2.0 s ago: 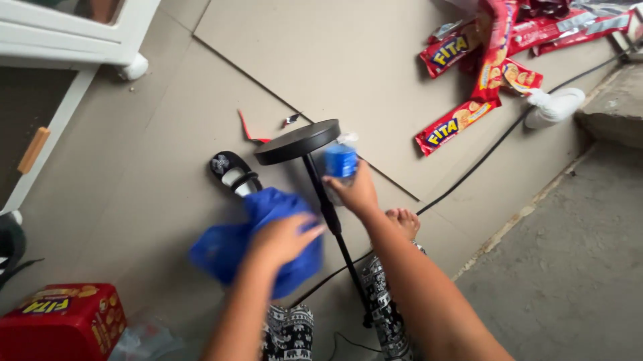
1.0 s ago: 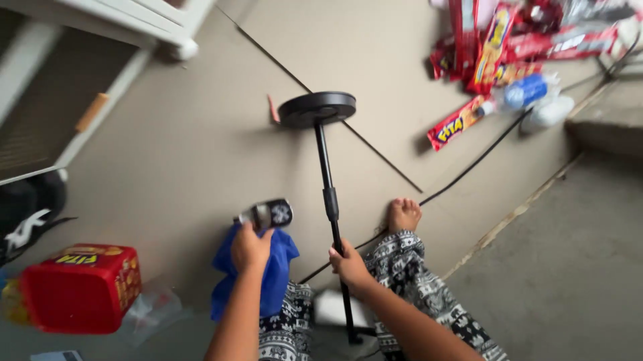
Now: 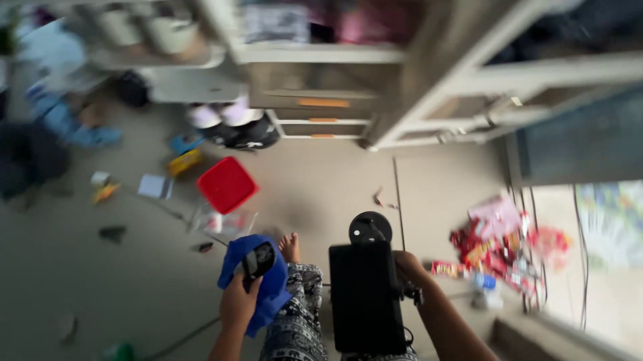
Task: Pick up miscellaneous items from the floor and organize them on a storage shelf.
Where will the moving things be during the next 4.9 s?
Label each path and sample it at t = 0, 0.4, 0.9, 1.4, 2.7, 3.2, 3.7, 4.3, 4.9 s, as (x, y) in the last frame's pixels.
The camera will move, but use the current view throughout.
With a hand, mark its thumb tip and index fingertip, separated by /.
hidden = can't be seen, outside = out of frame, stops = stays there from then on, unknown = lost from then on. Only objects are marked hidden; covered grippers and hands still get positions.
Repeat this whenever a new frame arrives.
blue fabric bag: (256, 283) (162, 344) (55, 321) outside outside (51, 224) (49, 220) (44, 217) (17, 216)
small black child's shoe: (255, 264) (132, 321) (3, 292) outside outside (35, 200) (41, 198) (37, 196) (4, 188)
black tablet stand with round base: (368, 281) (232, 275) (22, 279) outside outside outside stops
yellow snack packet: (185, 161) (185, 161) (185, 161) (185, 161) (185, 161) (185, 161) (185, 161) (187, 169) (184, 199)
purple and orange wrapper: hidden (166, 115) (166, 115) (166, 115) hidden (77, 168) outside stops
left hand: (261, 277)/(247, 271) (154, 326)/(149, 333) (28, 303)/(24, 306) outside outside (47, 220)/(48, 222) (50, 216)/(50, 218) (46, 215)/(47, 215) (21, 208)/(26, 206)
right hand: (389, 253)/(390, 264) (263, 217)/(264, 223) (128, 212)/(125, 218) (59, 170)/(58, 173) (90, 105)/(105, 113) (70, 175)/(78, 172) (87, 173)/(67, 164) (100, 151)/(127, 146) (55, 165)/(72, 157)

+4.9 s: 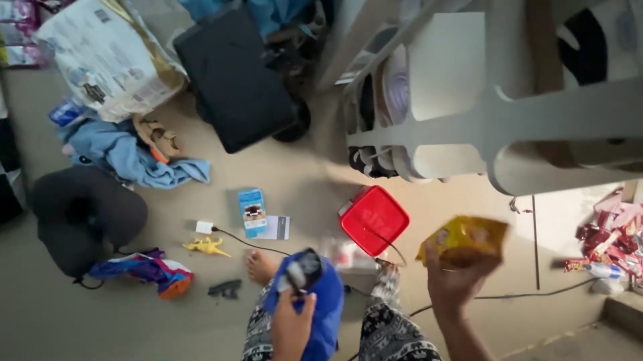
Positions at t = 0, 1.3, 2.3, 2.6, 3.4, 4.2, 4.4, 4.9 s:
blue fabric bag: (309, 306) (351, 292) (359, 318) (354, 315) (376, 298) (347, 308) (361, 311) (425, 304)
small black child's shoe: (300, 274) (323, 240) (352, 237) (347, 235) (382, 193) (348, 244) (381, 243) (444, 250)
red Fita biscuit tub: (374, 221) (399, 235) (478, 146) (474, 124) hidden hidden hidden hidden
yellow snack packet: (464, 242) (335, 271) (360, 282) (355, 280) (373, 223) (383, 137) stops
slatted cabinet flap door with wooden handle: (633, 121) (633, 121) (633, 121) (633, 121) (633, 121) (633, 121) (633, 121) (550, 132)
left hand: (316, 295)/(303, 287) (352, 283)/(335, 273) (375, 300)/(349, 281) (370, 295)/(345, 278) (377, 237)/(361, 238) (349, 270)/(333, 266) (378, 266)/(363, 259) (443, 270)/(426, 265)
right hand: (429, 241)/(479, 230) (424, 245)/(429, 248) (491, 165)/(488, 173) (464, 113)/(455, 116) (372, 265)/(382, 226) (429, 155)/(445, 143) (519, 197)/(510, 190) (563, 191)/(552, 191)

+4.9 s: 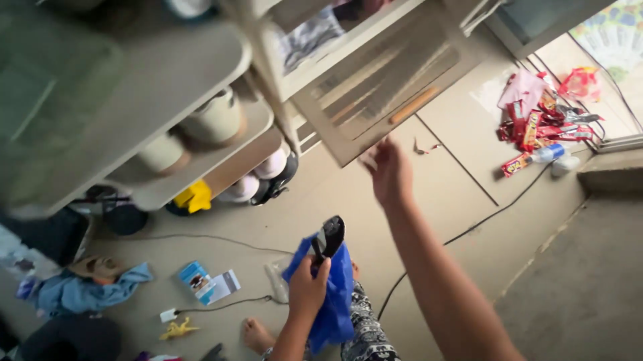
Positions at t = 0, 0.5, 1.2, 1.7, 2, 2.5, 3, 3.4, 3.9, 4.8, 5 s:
blue fabric bag: (327, 296) (351, 284) (350, 286) (353, 274) (343, 282) outside outside outside (201, 323) (244, 286) (234, 288)
small black child's shoe: (328, 240) (347, 229) (347, 232) (362, 236) (365, 247) (268, 268) outside outside (220, 261) (276, 239) (262, 239)
slatted cabinet flap door with wooden handle: (387, 80) (334, 82) (334, 82) (334, 82) (334, 82) (334, 82) (334, 82) (334, 82) (334, 82) hidden hidden
slatted cabinet flap door with wooden handle: hidden (331, 20) (385, 32) stops
white bottle with blue cap: hidden (159, 1) (159, 1) (159, 1) (159, 1) (159, 1) (159, 1) outside outside (219, 176) (196, 184)
left hand: (328, 260)/(321, 259) (348, 247)/(339, 247) (348, 248)/(340, 250) (359, 252)/(347, 249) (363, 268)/(350, 264) (241, 339)/(217, 328) outside outside (167, 275)/(164, 245) (247, 219)/(222, 201) (222, 226)/(205, 210)
right hand: (391, 140)/(382, 145) (411, 29)/(389, 2) (393, 161)/(375, 157) (395, 202)/(390, 217) (396, 270)/(388, 275) (277, 269)/(269, 264) (142, 320)/(141, 300) (197, 41)/outside (312, 24)/(330, 11) outside outside

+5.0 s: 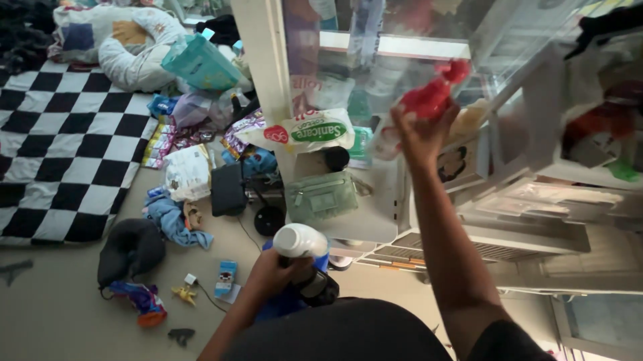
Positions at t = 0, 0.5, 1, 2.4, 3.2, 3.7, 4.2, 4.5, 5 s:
white bottle with blue cap: (300, 242) (298, 240) (295, 243) (290, 244) (287, 243) (288, 243) stops
red and white pump bottle: (420, 108) (409, 96) stops
Sanicare cotton rolls pack: (303, 131) (303, 131) (309, 126) (314, 144) stops
green zip pouch: (321, 197) (321, 197) (321, 197) (336, 105) (348, 132) (346, 148) (340, 114) (348, 121) (340, 124)
left hand: (310, 264)/(306, 253) (307, 259)/(302, 251) (303, 262)/(298, 253) (299, 262)/(293, 255) stops
right hand: (395, 110)/(439, 91) (393, 103)/(450, 83) (335, 130)/(332, 114) (343, 126)/(342, 77) (354, 146)/(361, 134) (360, 157)/(364, 158) (364, 111)/(362, 102) (360, 95)/(358, 90) (343, 149)/(353, 103)

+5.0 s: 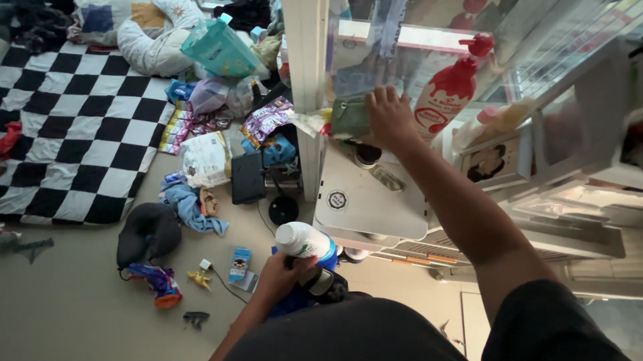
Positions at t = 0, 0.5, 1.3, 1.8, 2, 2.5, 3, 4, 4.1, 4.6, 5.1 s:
blue fabric bag: (295, 296) (295, 295) (295, 295) (320, 288) (323, 290) (318, 283) (330, 292) (329, 305) (328, 312) (300, 316) (265, 327)
small black child's shoe: (325, 284) (325, 283) (325, 278) (310, 265) (304, 261) (288, 250) (299, 261) (379, 294) (374, 290) (320, 299) (282, 312)
white bottle with blue cap: (305, 242) (305, 241) (307, 232) (305, 214) (307, 210) (292, 206) (296, 218) (398, 224) (424, 194) (437, 146) (431, 137)
green zip pouch: (357, 116) (375, 104) (372, 131) (372, 131) (372, 131) (372, 131) (372, 131) (372, 131) (372, 131) (372, 131) (355, 124)
left hand: (314, 260)/(307, 255) (315, 260)/(307, 254) (316, 252)/(310, 246) (306, 228)/(306, 227) (307, 223)/(306, 221) (289, 215)/(297, 217) (294, 224)/(308, 225) (384, 269)/(371, 242) (385, 260)/(371, 220) (319, 269)/(314, 252) (274, 283)/(273, 269)
right hand: (360, 142)/(371, 93) (378, 127)/(387, 75) (386, 175)/(408, 147) (420, 240)/(412, 240) (419, 241)/(407, 241) (420, 243)/(409, 243) (425, 247)/(426, 247) (392, 247)/(400, 211) (411, 210)/(433, 179) (429, 158)/(460, 137) (350, 148)/(366, 113)

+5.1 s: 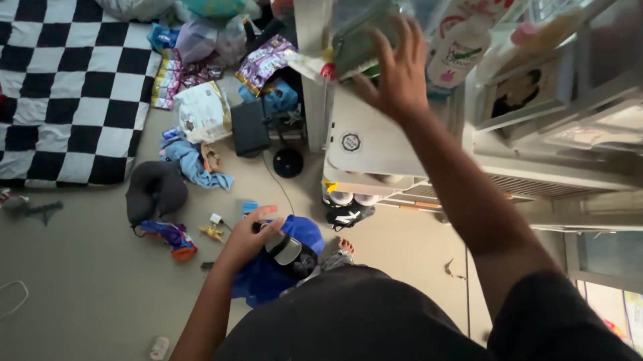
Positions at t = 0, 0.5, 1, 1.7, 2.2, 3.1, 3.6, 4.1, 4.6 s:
blue fabric bag: (273, 266) (243, 285) (246, 282) (249, 279) (236, 282) (187, 284) (250, 252) (264, 236) (260, 230)
small black child's shoe: (289, 252) (260, 273) (263, 268) (270, 264) (251, 266) (234, 277) (295, 245) (309, 229) (309, 230)
left hand: (280, 224)/(277, 211) (248, 245)/(246, 237) (253, 242)/(251, 233) (258, 238)/(261, 238) (235, 242)/(240, 245) (243, 247)/(240, 253) (303, 225)/(303, 207) (315, 211)/(318, 203) (315, 218)/(313, 214)
right hand: (358, 74)/(377, 27) (379, 68)/(379, 18) (393, 57)/(400, 39) (374, 75)/(376, 30) (362, 180)/(365, 165) (304, 275)/(311, 271) (333, 248)/(341, 252) (344, 237)/(348, 233) (340, 222)/(342, 222)

